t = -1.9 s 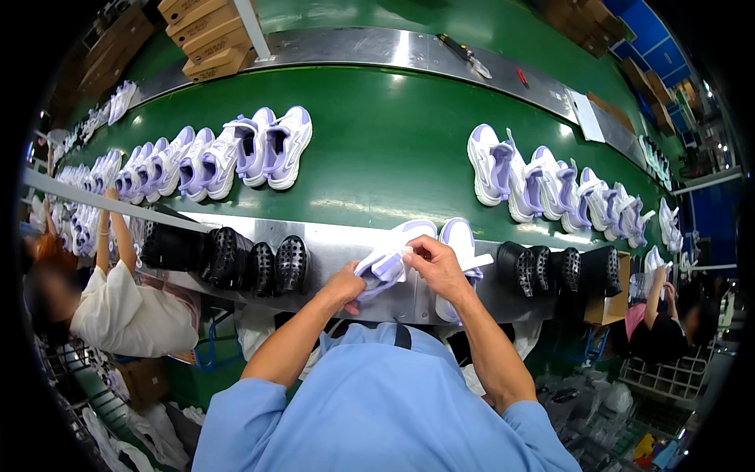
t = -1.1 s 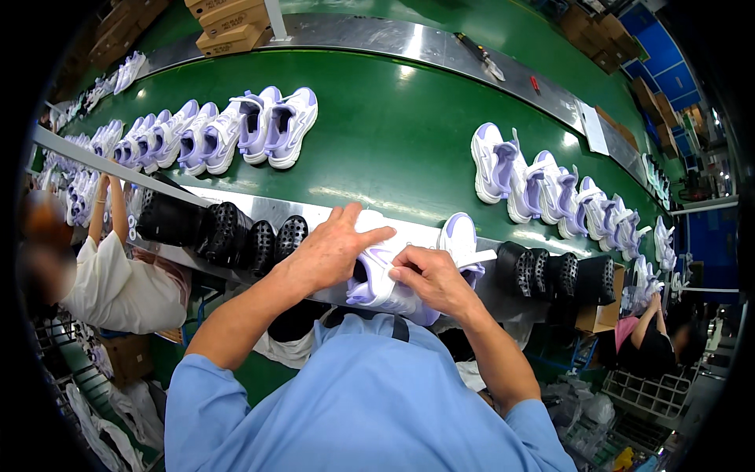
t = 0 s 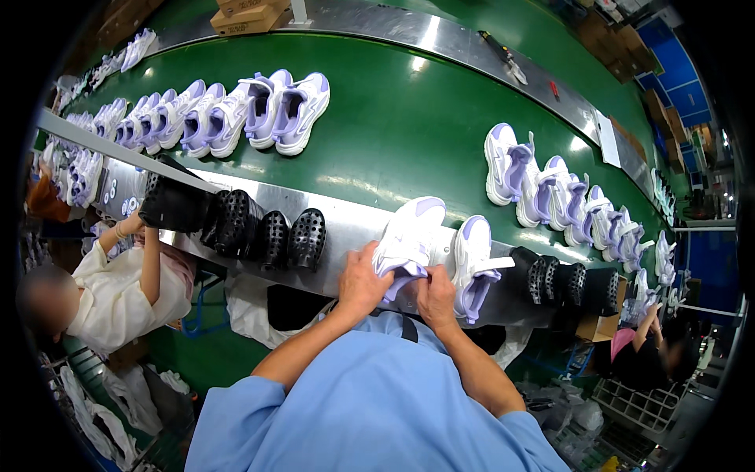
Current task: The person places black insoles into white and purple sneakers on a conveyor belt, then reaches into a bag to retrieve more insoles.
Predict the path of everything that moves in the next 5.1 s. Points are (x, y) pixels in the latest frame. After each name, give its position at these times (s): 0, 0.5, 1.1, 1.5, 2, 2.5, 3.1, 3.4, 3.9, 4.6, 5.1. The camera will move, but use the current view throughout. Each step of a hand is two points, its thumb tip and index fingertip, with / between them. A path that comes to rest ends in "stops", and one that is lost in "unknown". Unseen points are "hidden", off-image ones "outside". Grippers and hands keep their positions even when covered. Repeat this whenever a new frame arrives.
white and purple sneaker: (407, 244) (410, 246) (393, 272) (405, 274) (398, 269) (390, 287) (396, 243) (398, 240) (411, 233) (430, 242) (430, 242)
white and purple sneaker: (473, 267) (473, 267) (473, 267) (473, 267) (473, 267) (473, 267) (473, 267) (473, 267) (473, 267) (489, 274) (484, 276)
left hand: (388, 272)/(373, 241) (395, 275)/(387, 250) (363, 258)/(379, 231) (361, 251)/(385, 227) (384, 253)/(409, 232) (384, 253)/(407, 235) (364, 273)/(358, 261) (371, 269)/(366, 250) (393, 256)/(395, 251) (454, 270)/(458, 259) (453, 285)/(444, 281)
right hand: (421, 275)/(424, 271) (425, 276)/(430, 272) (407, 274)/(406, 257) (394, 311)/(403, 304) (404, 283)/(410, 282) (397, 277)/(408, 273) (383, 272)/(387, 261) (395, 269)/(400, 267) (400, 271)/(410, 272) (473, 284)/(491, 267) (462, 293)/(475, 286)

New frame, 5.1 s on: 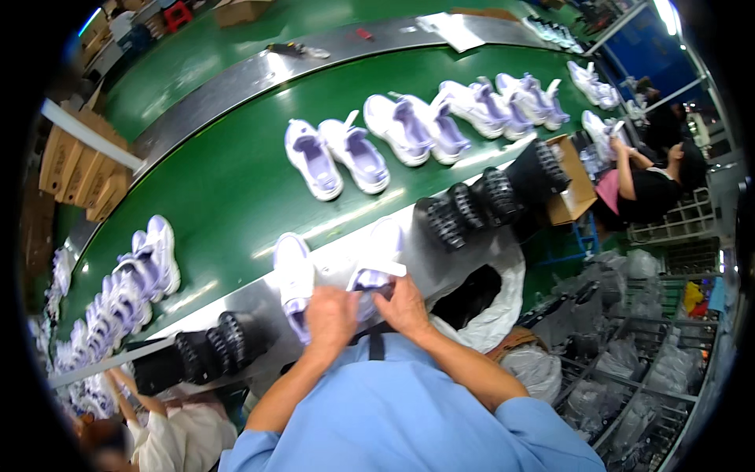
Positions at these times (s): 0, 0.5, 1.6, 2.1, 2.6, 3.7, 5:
white and purple sneaker: (295, 283) (295, 283) (295, 283) (295, 283) (295, 283) (292, 280) (196, 235)
white and purple sneaker: (375, 269) (365, 255) (368, 273) (364, 268) (363, 267) (330, 266) (224, 221)
white and purple sneaker: (313, 159) (313, 159) (313, 159) (313, 159) (313, 159) (313, 159) (280, 160)
left hand: (356, 296)/(346, 298) (357, 283)/(349, 293) (360, 286)/(352, 294) (351, 283)/(348, 291) (349, 280)/(350, 288) (328, 336)/(331, 314) (308, 209)/(312, 185)
right hand: (377, 292)/(388, 275) (370, 288)/(383, 291) (362, 249)/(364, 264) (370, 269)/(375, 276) (365, 282)/(370, 288) (351, 293)/(357, 285) (360, 187)/(351, 163)

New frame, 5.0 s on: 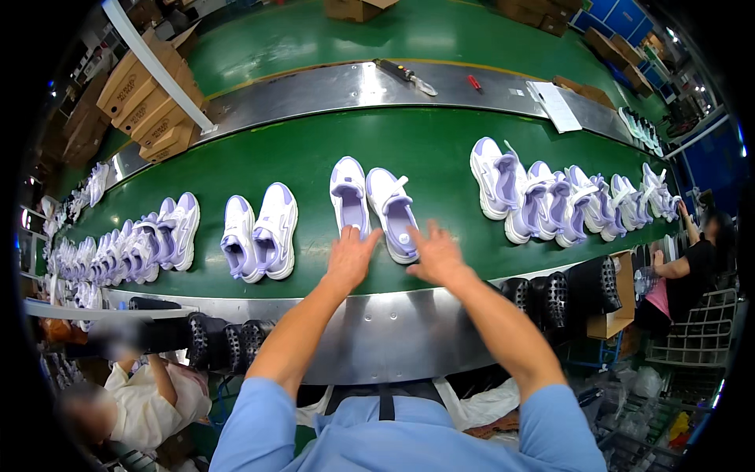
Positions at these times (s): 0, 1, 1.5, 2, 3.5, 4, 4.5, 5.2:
white and purple sneaker: (349, 198) (338, 323) (339, 324) (344, 317) (350, 318) (386, 292) stops
white and purple sneaker: (393, 212) (390, 303) (390, 305) (398, 298) (411, 305) (428, 303) stops
black perforated shoe insert: hidden hidden (560, 300) (423, 365) (416, 321) hidden hidden hidden
black perforated shoe insert: hidden hidden hidden hidden hidden hidden (199, 338) (328, 398)
left hand: (361, 256)/(373, 235) (378, 311)/(379, 291) (375, 306)/(373, 294) (390, 298)/(389, 290) (364, 374)/(346, 355) (336, 372)/(330, 367) (206, 353)/(195, 350) (351, 361)/(342, 336)
right hand: (419, 253)/(419, 225) (540, 349)/(550, 346) (554, 322)/(565, 326) (434, 386)/(444, 390) (423, 322)/(433, 308) (443, 334)/(460, 327) (382, 371)/(392, 368) (350, 395)/(358, 372)

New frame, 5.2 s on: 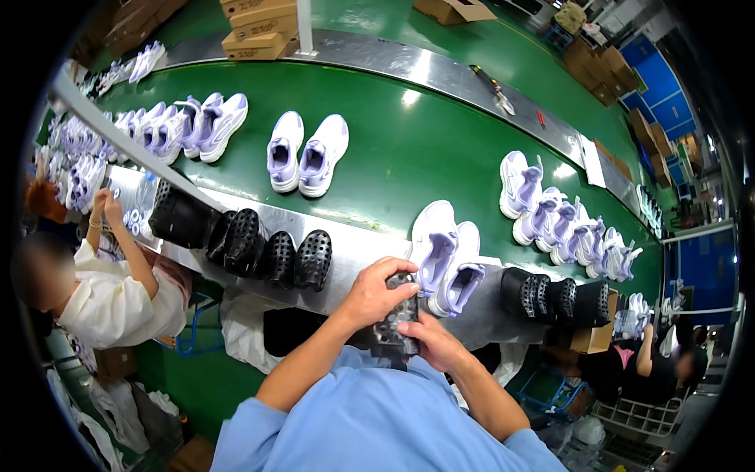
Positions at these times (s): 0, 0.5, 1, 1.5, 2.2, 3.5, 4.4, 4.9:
white and purple sneaker: (432, 245) (434, 239) (415, 257) (419, 260) (396, 235) (338, 145) stops
white and purple sneaker: (459, 271) (459, 271) (459, 271) (459, 271) (438, 244) (380, 158) stops
black perforated shoe insert: hidden hidden hidden (473, 282) (437, 244) (399, 170) stops
black perforated shoe insert: (398, 313) (446, 297) (423, 269) (424, 271) (393, 246) (337, 140) stops
large white woven bag: (269, 334) (269, 334) (269, 334) (269, 334) (269, 334) (269, 334) (284, 328) (290, 324)
left hand: (413, 287)/(406, 263) (438, 242)/(435, 229) (421, 256)/(421, 254) (418, 289)/(407, 271) (428, 290)/(421, 275) (457, 357)/(455, 352) (327, 347)/(320, 347) (321, 315)/(324, 314)
right hand: (400, 323)/(400, 307) (456, 307)/(473, 308) (431, 290)/(434, 280) (436, 281)/(445, 280) (466, 271)/(476, 259) (486, 368)/(482, 365) (340, 322)/(332, 310) (335, 294)/(325, 291)

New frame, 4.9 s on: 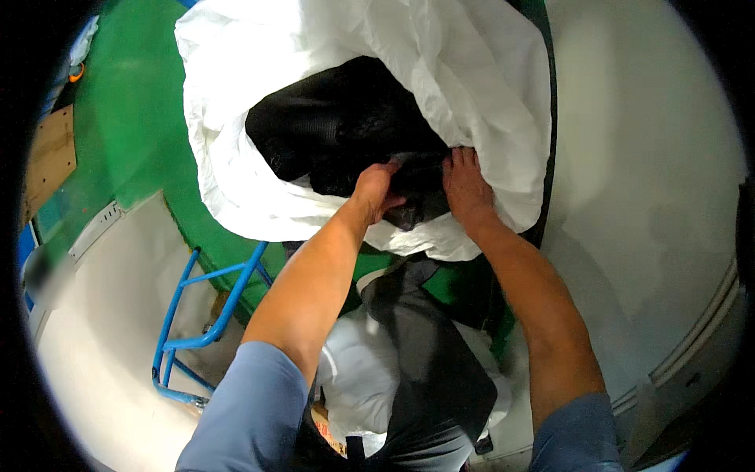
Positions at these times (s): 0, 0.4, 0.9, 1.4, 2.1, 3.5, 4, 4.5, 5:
stack of black shoe inserts: (416, 189) (396, 197) hidden hidden outside hidden hidden hidden hidden
left hand: (396, 165)/(397, 166) (352, 194)/(368, 190) unknown
right hand: (458, 181)/(453, 154) (445, 200)/(438, 169) unknown

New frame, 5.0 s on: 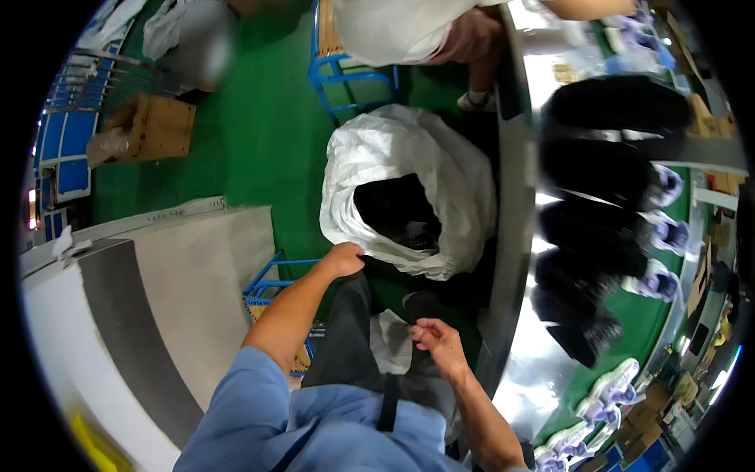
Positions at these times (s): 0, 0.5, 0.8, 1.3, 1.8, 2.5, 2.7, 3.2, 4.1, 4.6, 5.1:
stack of black shoe inserts: hidden hidden (381, 163) (385, 180) (380, 272) outside outside outside outside outside outside
white and purple sneaker: (619, 390) (619, 390) (619, 390) (619, 390) (619, 390) (619, 390) (619, 390) (619, 390) (619, 390) (624, 377) (618, 375)
white and purple sneaker: (603, 418) (603, 418) (603, 418) (603, 418) (603, 418) (603, 418) (603, 418) (603, 418) (603, 418) (604, 404) (604, 399)
left hand: (361, 263)/(363, 253) (367, 172)/(356, 167) (366, 152)/(357, 143) (375, 160)/(376, 161) (336, 240)/(357, 228) outside/(480, 465) (487, 469)/(501, 454) (508, 457)/(521, 427) (558, 413)/(572, 409) (592, 372)/(604, 380) (575, 385)/(585, 379)
right hand: (417, 326)/(416, 320) (421, 176)/(423, 179) (426, 160)/(433, 156) (398, 172)/(408, 168) (371, 314)/(424, 269) outside outside outside outside outside (546, 427)/(546, 430)

